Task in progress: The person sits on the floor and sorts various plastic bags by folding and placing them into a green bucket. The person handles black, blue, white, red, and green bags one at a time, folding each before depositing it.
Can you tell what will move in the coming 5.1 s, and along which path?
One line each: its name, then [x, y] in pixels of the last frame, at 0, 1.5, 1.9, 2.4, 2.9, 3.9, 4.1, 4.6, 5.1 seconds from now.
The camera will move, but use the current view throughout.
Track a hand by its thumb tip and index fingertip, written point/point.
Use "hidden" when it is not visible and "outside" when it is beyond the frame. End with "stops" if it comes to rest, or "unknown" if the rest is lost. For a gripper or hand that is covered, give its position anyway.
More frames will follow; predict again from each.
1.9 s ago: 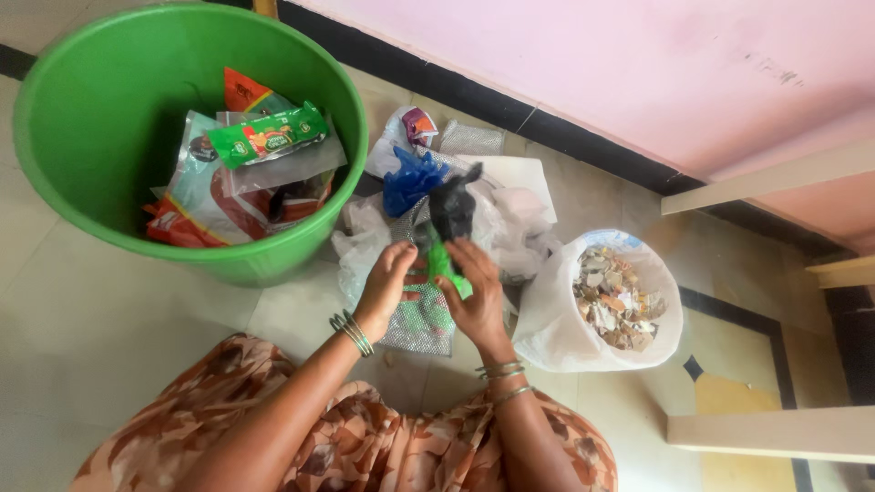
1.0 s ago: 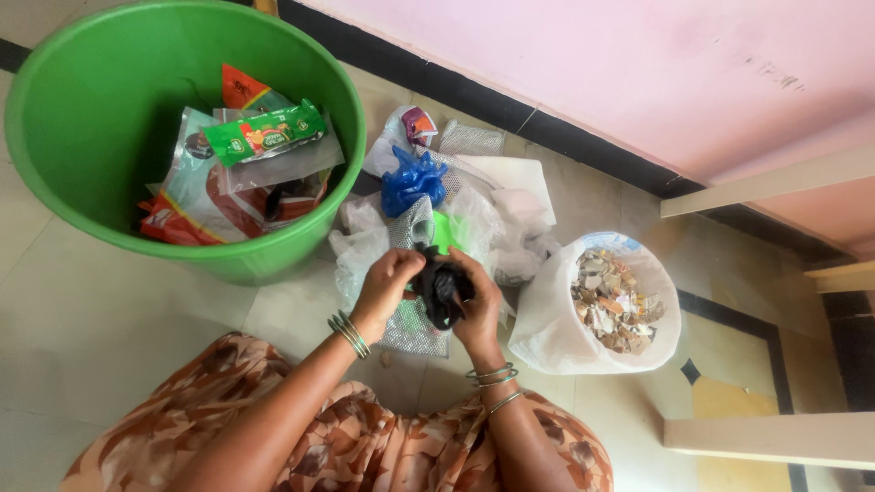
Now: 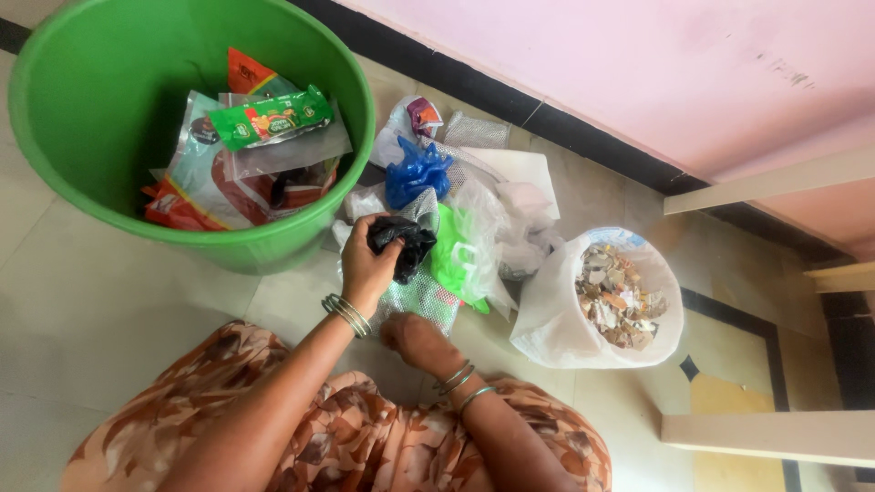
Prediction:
black plastic bag: [403, 242] [401, 253] [408, 255] [397, 235] [389, 229] [398, 239] [394, 237] [394, 236] [402, 239]
red bag: hidden [429, 333] [429, 333] [441, 301] [492, 239] [436, 297] stops
green bag: [454, 253] [454, 253] [454, 253] [454, 218] [474, 214] [452, 214] stops
silvery bubble wrap sheet: [424, 290] [434, 261] [426, 284] [429, 272] [542, 208] [494, 227] stops
translucent white plastic bag: [484, 246] [484, 246] [484, 246] [499, 238] [489, 300] [495, 300] stops
left hand: [402, 239]/[389, 217] [399, 250]/[385, 232] [404, 254]/[390, 238] [386, 229]/[375, 212] [371, 222]/[362, 213] [380, 232]/[382, 227] [376, 228]/[374, 227] [376, 226]/[374, 222] [383, 228]/[385, 226]
right hand: [392, 342]/[389, 342] [451, 267]/[456, 242] [427, 327]/[431, 252] [458, 284]/[449, 257] [514, 241]/[524, 235] [456, 270]/[452, 256] [385, 352]/[378, 337] [476, 272]/[471, 272] [532, 256]/[531, 249]

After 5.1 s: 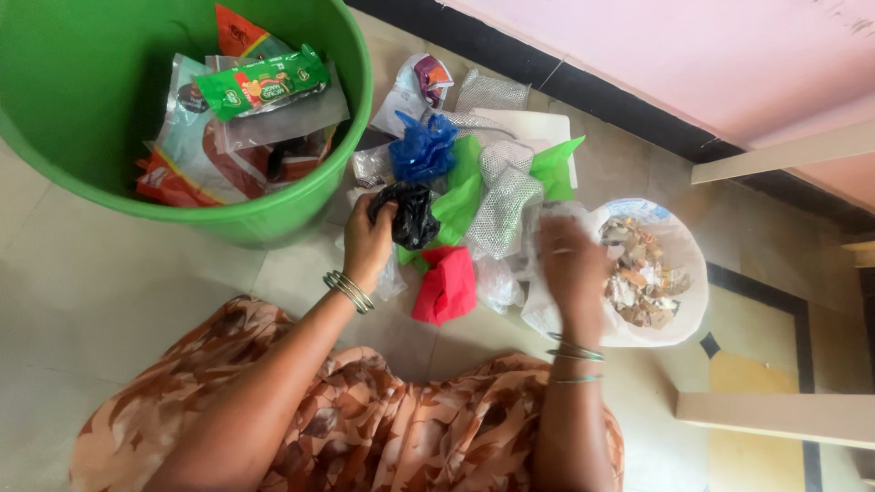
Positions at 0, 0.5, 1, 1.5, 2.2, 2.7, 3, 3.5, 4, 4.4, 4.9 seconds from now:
black plastic bag: [409, 215] [419, 236] [433, 245] [432, 240] [439, 236] [433, 231] [441, 237] [448, 235] [464, 236] [460, 232] [447, 186]
left hand: [389, 204]/[390, 201] [406, 224]/[399, 223] [424, 247]/[426, 228] [430, 239]/[423, 214] [449, 259]/[434, 213] [423, 234]/[418, 215] [430, 241]/[429, 224] [434, 239]/[431, 219] [441, 253]/[450, 221] [419, 218]/[419, 229] [375, 185]/[381, 194]
right hand: [547, 234]/[546, 226] [428, 293]/[436, 269] [422, 268]/[441, 211] [436, 257]/[447, 215] [447, 242]/[455, 221] [432, 253]/[457, 207] [428, 252]/[449, 207] [450, 240]/[460, 208] [450, 241]/[470, 217] [467, 242]/[479, 216] [535, 218]/[540, 215]

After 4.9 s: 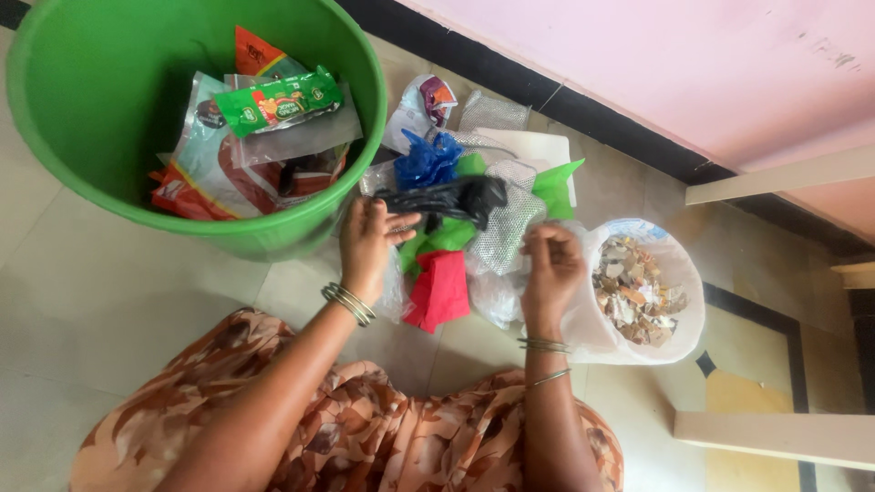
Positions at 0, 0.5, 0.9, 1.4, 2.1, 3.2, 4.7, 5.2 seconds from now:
black plastic bag: [448, 201] [460, 235] [476, 236] [491, 211] [493, 221] [492, 234] [478, 205] [496, 261]
left hand: [379, 199]/[385, 207] [445, 252]/[430, 224] [407, 234]/[407, 218] [395, 221]/[411, 208] [421, 245]/[426, 220] [426, 244]/[429, 195] [433, 251]/[397, 192] [445, 288]/[448, 242]
right hand: [532, 232]/[537, 229] [475, 239]/[484, 223] [528, 232]/[539, 223] [586, 233]/[569, 211] [538, 237]/[536, 228] [606, 232]/[601, 229] [572, 242]/[528, 229] [558, 231]/[557, 218]

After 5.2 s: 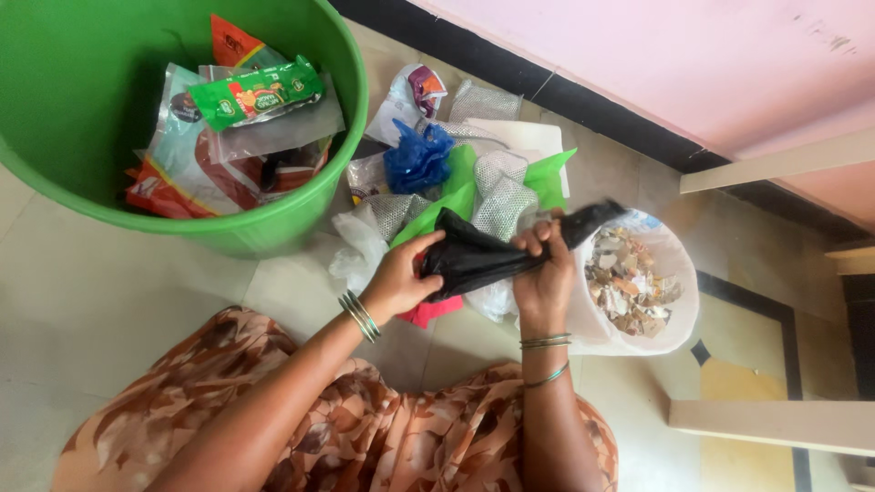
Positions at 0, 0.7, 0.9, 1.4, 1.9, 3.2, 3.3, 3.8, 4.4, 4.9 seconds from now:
black plastic bag: [492, 254] [439, 281] [381, 257] [444, 254] [275, 131] [241, 183] stops
blue plastic bag: [417, 156] [417, 156] [417, 156] [417, 156] [417, 156] [433, 263] [423, 303] [417, 308] [452, 335] [501, 288]
left hand: [439, 283]/[443, 236] [472, 295]/[479, 246] [465, 315]/[467, 235] [446, 271]/[472, 227] [285, 171]/[290, 138] [405, 309]/[377, 246] [413, 344]/[376, 271] [384, 314]/[385, 296] [413, 343]/[432, 315] [407, 383]/[419, 366]
right hand: [554, 224]/[554, 211] [431, 281]/[435, 252] [427, 291]/[428, 264] [486, 278]/[463, 221] [470, 245]/[472, 224] [440, 315]/[441, 291] [438, 345]/[435, 330] [473, 331]/[495, 305] [485, 323]/[504, 292] [519, 309]/[527, 300]

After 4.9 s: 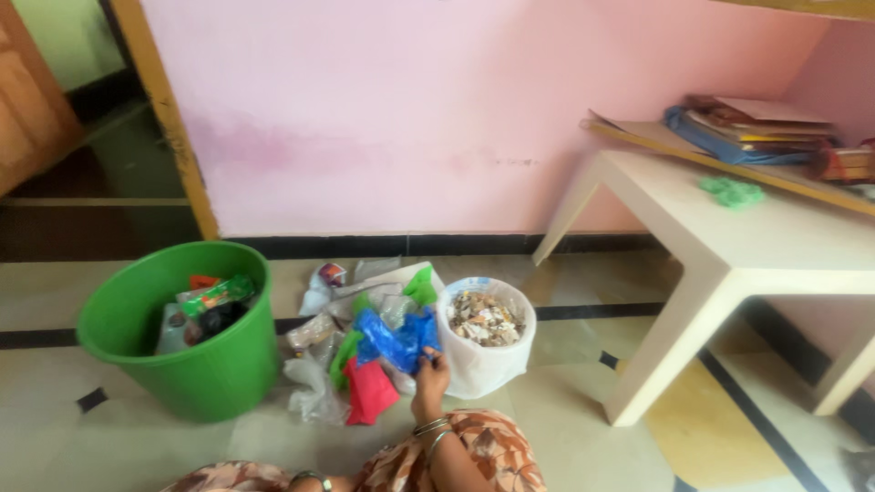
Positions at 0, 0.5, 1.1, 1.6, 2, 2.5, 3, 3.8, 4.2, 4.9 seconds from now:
blue plastic bag: [398, 340] [387, 370] [339, 352] [361, 344] [353, 348] [340, 346] [352, 349] [365, 333] [381, 322] [391, 341]
left hand: [369, 440]/[377, 427] [337, 400]/[337, 397] [331, 359]/[333, 355] [303, 356]/[309, 356] [292, 349]/[294, 350] [292, 331]/[292, 330] [299, 343]/[294, 331] [316, 338]/[309, 325] [310, 336]/[310, 336] [318, 334]/[323, 336]
right hand: [421, 353]/[423, 345] [397, 359]/[396, 349] [355, 341]/[375, 314] [409, 332]/[416, 323] [414, 323]/[416, 307] [392, 351]/[384, 304] [419, 320]/[415, 322] [428, 318]/[427, 305] [465, 299]/[463, 291] [481, 300]/[480, 296]

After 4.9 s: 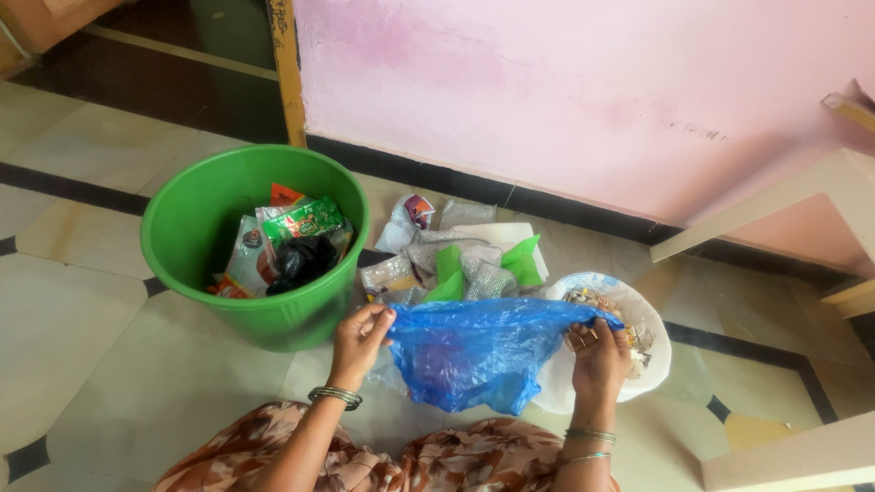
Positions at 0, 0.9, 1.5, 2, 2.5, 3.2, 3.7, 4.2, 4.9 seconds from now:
blue plastic bag: [479, 350] [523, 379] [532, 361] [490, 348] [460, 356] [446, 351] [430, 358] [445, 343] [485, 317]
left hand: [390, 313]/[395, 314] [446, 431]/[457, 377] [510, 472]/[496, 389] [438, 347]/[438, 344] [355, 302]/[358, 310] [342, 299]/[345, 300] [322, 295]/[326, 295] [338, 302]/[341, 303] [392, 309]/[401, 314]
right hand: [601, 322]/[600, 316] [621, 330]/[621, 326] [591, 316]/[595, 312] [589, 318]/[589, 312] [587, 310]/[587, 310] [585, 310]/[578, 308] [568, 326]/[570, 316] [498, 348]/[517, 303] [521, 320]/[521, 315]

